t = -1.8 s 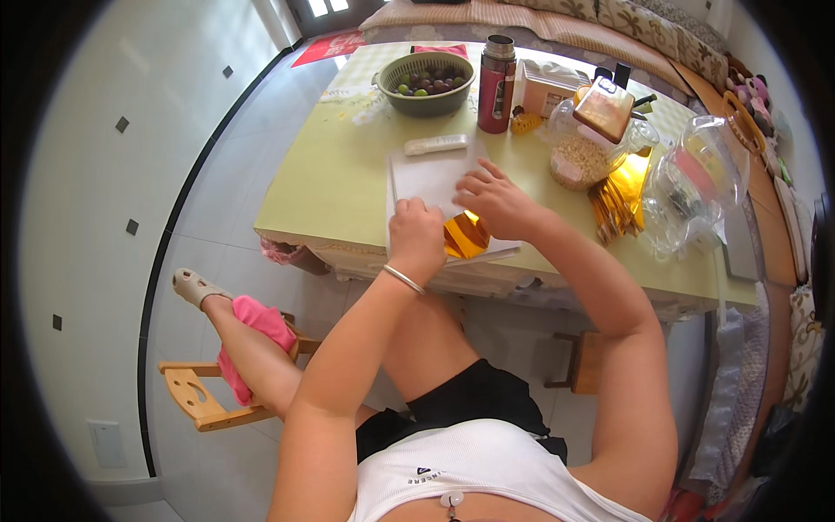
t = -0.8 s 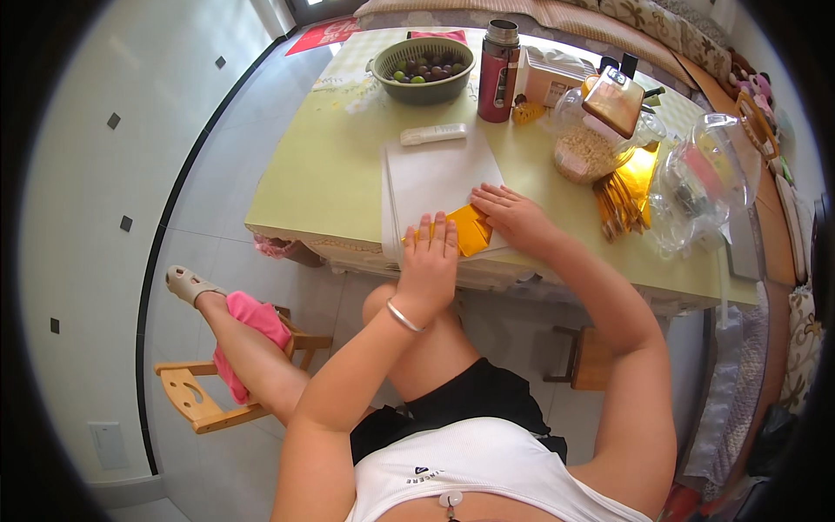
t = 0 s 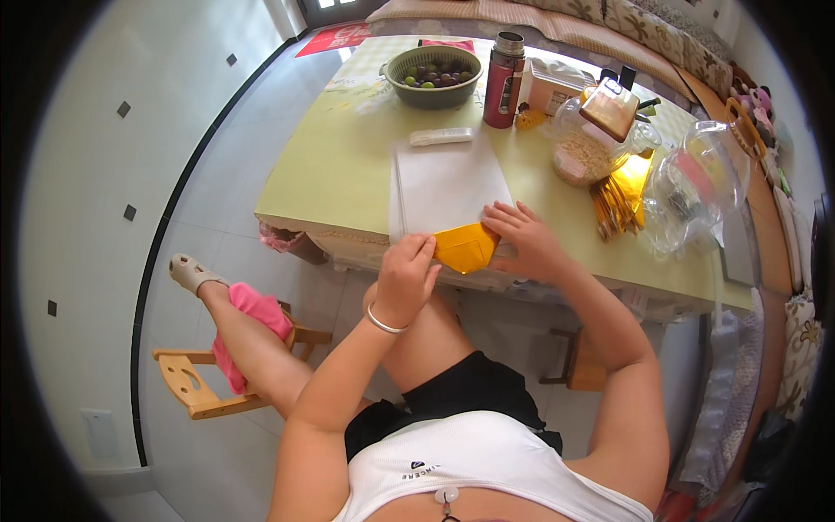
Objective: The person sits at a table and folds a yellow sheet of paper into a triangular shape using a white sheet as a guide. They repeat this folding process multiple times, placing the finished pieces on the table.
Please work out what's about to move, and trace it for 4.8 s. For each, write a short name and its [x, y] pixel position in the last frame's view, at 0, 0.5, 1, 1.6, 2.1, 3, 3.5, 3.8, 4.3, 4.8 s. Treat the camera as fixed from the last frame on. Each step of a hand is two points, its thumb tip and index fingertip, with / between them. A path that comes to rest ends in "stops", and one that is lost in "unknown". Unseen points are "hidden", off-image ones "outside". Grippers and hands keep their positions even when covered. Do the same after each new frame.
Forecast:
gold foil paper sheet: [465, 247] [446, 232] [360, 288] [329, 336] [333, 344] [403, 308] [587, 240] [634, 187] [620, 175] [634, 175]
left hand: [436, 269]/[437, 239] [406, 257]/[402, 253] [323, 321]/[318, 315] [297, 366]/[284, 351] [301, 370]/[300, 363] [373, 340]/[369, 336] [458, 320]/[458, 304] [447, 325]/[450, 314] [441, 317]/[442, 307] [431, 258]/[433, 241]
right hand: [494, 260]/[487, 218] [490, 235]/[491, 228] [412, 285]/[411, 272] [383, 325]/[374, 319] [385, 333]/[379, 334] [453, 295]/[450, 282] [623, 207]/[621, 203] [650, 141]/[649, 140] [635, 135]/[646, 123] [553, 212]/[563, 210]

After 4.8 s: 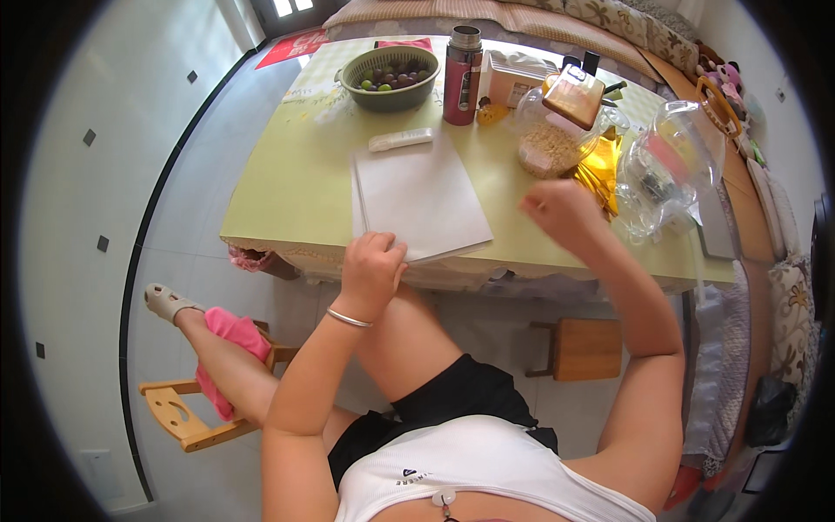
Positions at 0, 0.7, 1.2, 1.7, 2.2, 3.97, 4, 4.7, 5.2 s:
gold foil paper sheet: hidden [439, 219] [416, 184] [415, 186] [419, 184] [414, 188] [414, 187] [415, 183] [416, 190]
left hand: [402, 266]/[402, 248] [398, 231]/[389, 235] [377, 206]/[364, 195] [375, 207]/[362, 190] [375, 189]/[386, 163] [365, 188]/[360, 178] [364, 186]/[359, 177] [367, 182]/[367, 184] [366, 189]/[366, 195]
right hand: [524, 207]/[534, 205] [476, 215]/[469, 201] [461, 171]/[465, 174] [459, 171]/[467, 175] [459, 172]/[469, 172] [460, 178]/[467, 158] [460, 177]/[467, 158] [459, 167]/[458, 163] [466, 167]/[465, 174]

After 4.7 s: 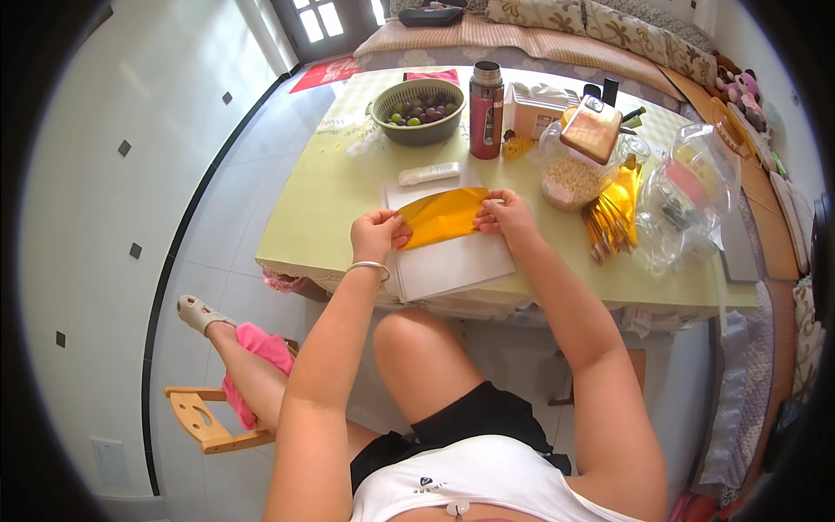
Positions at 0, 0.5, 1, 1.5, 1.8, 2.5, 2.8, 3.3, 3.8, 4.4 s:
gold foil paper sheet: [442, 217] [443, 223] [451, 224] [455, 235] [456, 241] [456, 246] [456, 246] [454, 246] [453, 248] [441, 265]
left hand: [397, 215]/[396, 217] [395, 222]/[396, 228] [403, 219]/[401, 220] [409, 233]/[406, 237] [409, 244]/[401, 248] [410, 246]/[398, 250] [409, 246]/[405, 232] [431, 252]/[454, 243] [459, 294]/[437, 239] [447, 264]/[420, 233]
right hand: [484, 201]/[484, 196] [491, 201]/[490, 208] [497, 205]/[498, 212] [502, 225]/[507, 229] [505, 239]/[509, 244] [508, 249]/[514, 249] [506, 250]/[513, 249] [459, 288]/[460, 245] [466, 293]/[475, 244] [462, 328]/[460, 286]

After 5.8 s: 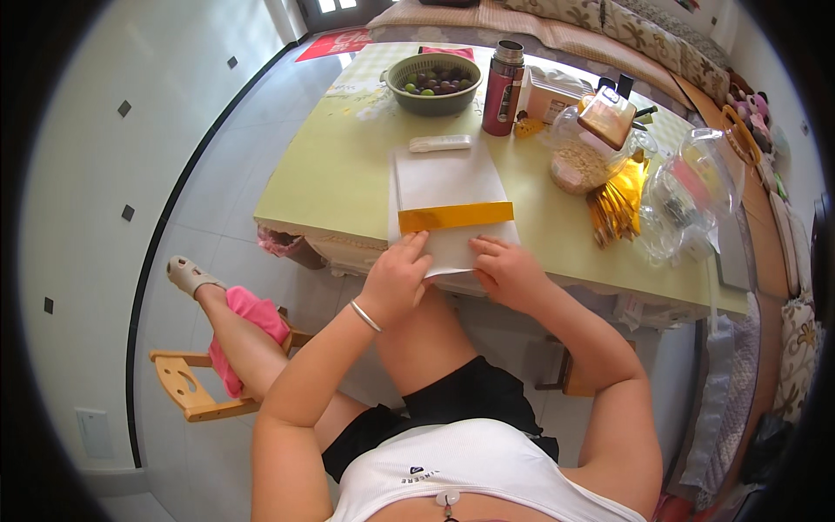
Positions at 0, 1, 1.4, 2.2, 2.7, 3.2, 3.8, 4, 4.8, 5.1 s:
left hand: [423, 279]/[428, 260] [447, 236]/[445, 206] [469, 262]/[451, 217] [446, 283]/[437, 221] [450, 286]/[449, 231] [463, 250]/[457, 242] [453, 235]/[446, 242] [454, 235]/[446, 243] [416, 249]/[421, 241] [431, 240]/[429, 221]
right hand: [479, 273]/[481, 267] [479, 204]/[490, 201] [481, 203]/[491, 202] [478, 260]/[492, 211] [483, 262]/[488, 227] [485, 244]/[489, 233] [464, 263]/[462, 226] [455, 273]/[463, 223] [481, 252]/[472, 235] [455, 241]/[464, 240]

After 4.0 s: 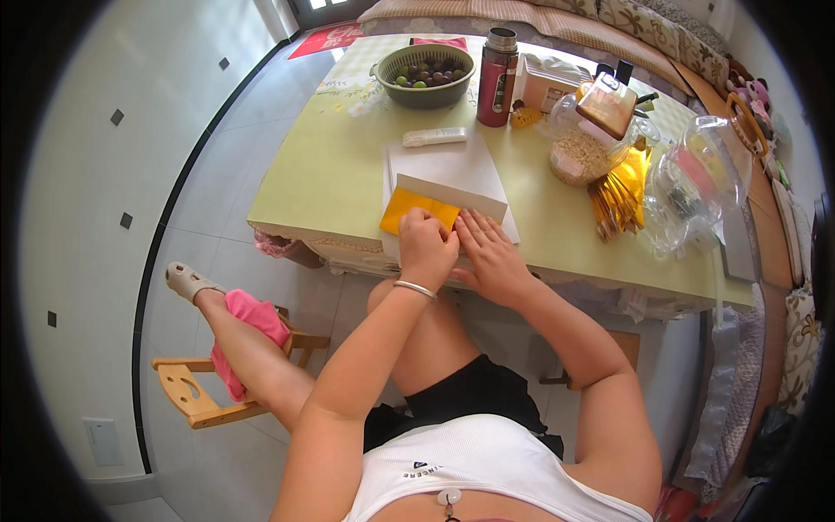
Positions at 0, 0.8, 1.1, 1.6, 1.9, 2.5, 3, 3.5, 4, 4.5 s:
gold foil paper sheet: [440, 209] [442, 218] [445, 219] [445, 219] [442, 219] [444, 216] [465, 221] [458, 225] [462, 234] [432, 250]
left hand: [451, 231]/[444, 240] [412, 248]/[416, 240] [427, 238]/[424, 218] [422, 231]/[412, 212] [422, 230]/[413, 212] [437, 242]/[428, 236] [442, 229]/[435, 211] [453, 272]/[463, 227] [449, 272]/[443, 228] [391, 270]/[390, 266]
right hand: [453, 271]/[460, 219] [480, 249]/[470, 232] [452, 238]/[462, 237] [454, 232]/[465, 236] [452, 231]/[451, 220] [455, 231]/[442, 209] [476, 195]/[446, 177] [476, 223]/[464, 189] [486, 249]/[473, 198] [480, 255]/[477, 244]

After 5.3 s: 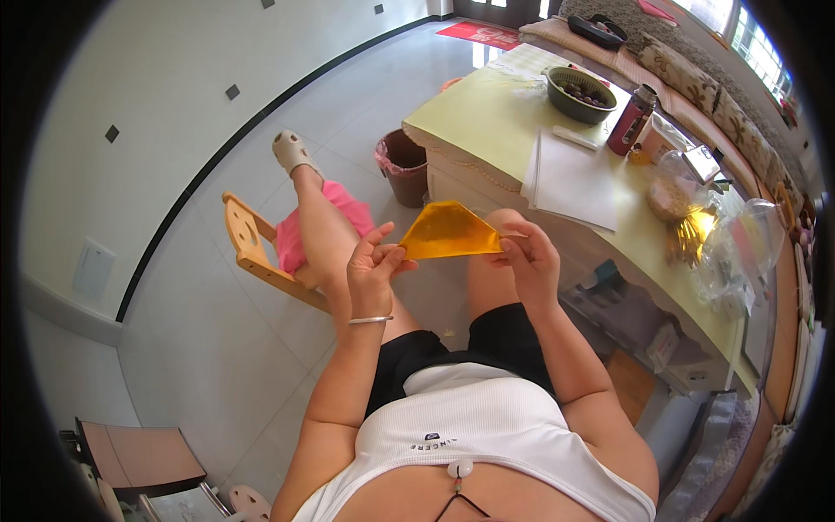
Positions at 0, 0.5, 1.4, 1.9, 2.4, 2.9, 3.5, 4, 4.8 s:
gold foil paper sheet: [449, 231] [438, 252] [463, 249] [571, 229] [704, 229] [688, 226] [704, 217] [697, 221] [697, 224]
left hand: [397, 246]/[398, 236] [393, 270]/[394, 262] [419, 270]/[419, 263] [499, 270]/[498, 260] [454, 267]/[458, 264] [453, 264]/[456, 261] [461, 257]/[464, 254] [448, 269]/[452, 267] [439, 278]/[442, 278]
right hand: [506, 238]/[499, 234] [486, 254]/[484, 254] [510, 246]/[509, 242] [598, 230]/[595, 227] [721, 217]/[724, 216] [709, 209]/[707, 209] [697, 237]/[698, 234] [699, 232]/[699, 231] [690, 239]/[692, 235]

